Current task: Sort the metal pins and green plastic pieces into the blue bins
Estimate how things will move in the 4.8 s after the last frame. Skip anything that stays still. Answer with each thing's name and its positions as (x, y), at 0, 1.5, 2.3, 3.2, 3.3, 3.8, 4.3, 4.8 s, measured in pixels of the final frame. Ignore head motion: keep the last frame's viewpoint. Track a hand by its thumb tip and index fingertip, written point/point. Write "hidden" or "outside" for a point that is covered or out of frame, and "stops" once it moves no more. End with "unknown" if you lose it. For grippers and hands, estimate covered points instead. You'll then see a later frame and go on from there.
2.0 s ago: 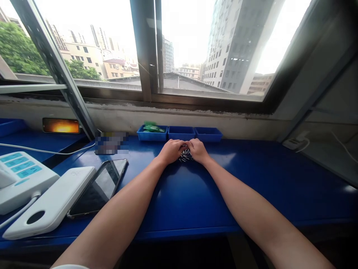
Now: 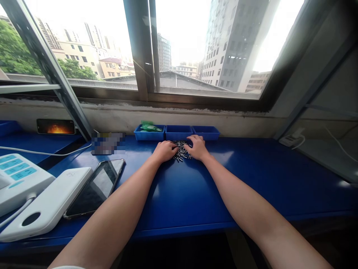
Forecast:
left hand: (179, 148)/(179, 150) (179, 141)/(180, 142) (178, 144)/(174, 140) (174, 146)/(173, 146) (174, 146)/(174, 148) (175, 144)/(176, 146) (178, 139)/(179, 141) (177, 140)/(177, 143)
right hand: (185, 145)/(187, 138) (184, 141)/(183, 139) (195, 140)/(199, 131) (182, 147)/(185, 142) (182, 149)/(185, 144) (183, 148)/(184, 144) (183, 142)/(182, 145) (184, 142)/(183, 140)

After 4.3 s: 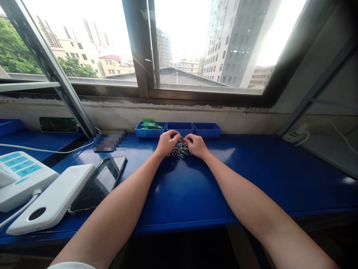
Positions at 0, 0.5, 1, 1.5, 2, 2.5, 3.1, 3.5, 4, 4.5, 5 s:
small metal pin: (182, 138) (182, 137) (201, 125) hidden hidden hidden hidden hidden hidden hidden hidden
left hand: (179, 136)/(180, 138) (178, 137)/(178, 140) (173, 139)/(172, 136) (179, 142)/(178, 143) (180, 145)/(178, 148) (178, 142)/(178, 145) (181, 140)/(182, 141) (179, 140)/(181, 140) (175, 141)/(172, 138) (176, 143)/(175, 145) (175, 143)/(174, 146)
right hand: (184, 139)/(183, 142) (185, 138)/(184, 137) (196, 137)/(201, 126) (195, 141)/(200, 130) (184, 146)/(185, 143) (185, 145)/(185, 142) (185, 141)/(183, 143) (186, 141)/(184, 138) (196, 141)/(200, 128) (190, 141)/(190, 137) (185, 146)/(185, 143)

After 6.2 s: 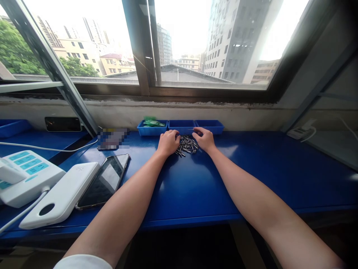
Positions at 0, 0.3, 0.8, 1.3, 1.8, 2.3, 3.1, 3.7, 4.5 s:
small metal pin: (193, 130) (203, 123) hidden hidden hidden hidden hidden hidden hidden
left hand: (179, 136)/(180, 135) (175, 139)/(176, 140) (176, 141)/(177, 142) (177, 138)/(179, 137) (183, 137)/(182, 134) (182, 138)/(182, 136) (174, 141)/(174, 141) (178, 139)/(176, 142) (183, 143)/(180, 145)
right hand: (194, 134)/(192, 130) (199, 136)/(203, 124) (198, 139)/(203, 126) (187, 143)/(187, 139) (186, 139)/(184, 142) (188, 138)/(186, 136) (198, 137)/(206, 123) (198, 137)/(198, 130) (190, 143)/(189, 143)

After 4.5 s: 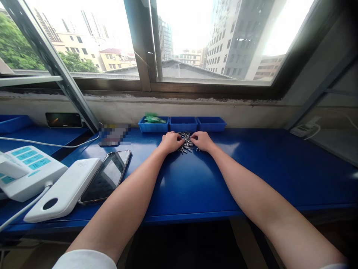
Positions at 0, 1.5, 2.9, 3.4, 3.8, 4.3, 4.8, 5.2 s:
left hand: (184, 140)/(181, 141) (187, 137)/(188, 137) (180, 137)/(179, 136) (183, 139)/(180, 139) (183, 139)/(182, 139) (184, 139)/(182, 138) stops
right hand: (191, 139)/(190, 140) (187, 134)/(187, 138) (198, 135)/(204, 122) (197, 139)/(197, 138) (195, 139)/(193, 137) (197, 135)/(195, 136) (190, 135)/(189, 135) (194, 130)/(192, 133)

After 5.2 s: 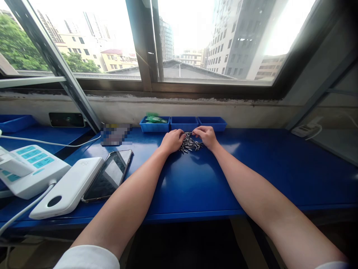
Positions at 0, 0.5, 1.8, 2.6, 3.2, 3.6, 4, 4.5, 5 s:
small metal pin: (189, 132) (205, 120) hidden hidden hidden hidden hidden hidden hidden
small metal pin: hidden hidden hidden (188, 134) (188, 133) (189, 132) (200, 122) hidden hidden
right hand: (195, 130)/(193, 133) (201, 134)/(204, 122) (192, 139)/(193, 142) (189, 135)/(190, 133) (191, 134)/(190, 135) (192, 133)/(191, 134) (200, 126)/(202, 123) (200, 130)/(205, 122) (195, 133)/(195, 133)

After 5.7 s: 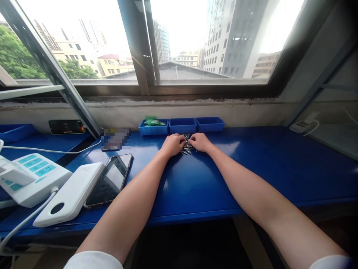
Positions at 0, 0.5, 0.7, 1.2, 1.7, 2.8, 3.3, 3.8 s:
small metal pin: hidden (186, 136) (186, 135) (185, 134) (200, 122) hidden hidden hidden
left hand: (185, 142)/(185, 142) (184, 136)/(185, 137) (184, 135)/(185, 136) (180, 133)/(181, 135) (182, 137)/(181, 136) (185, 142)/(183, 142) (185, 141)/(184, 141) (185, 137)/(187, 137)
right hand: (189, 140)/(190, 144) (185, 143)/(184, 139) (185, 138)/(185, 140) (187, 137)/(187, 135) (198, 134)/(199, 123) (187, 141)/(188, 143) (189, 140)/(189, 143) (189, 134)/(188, 136)

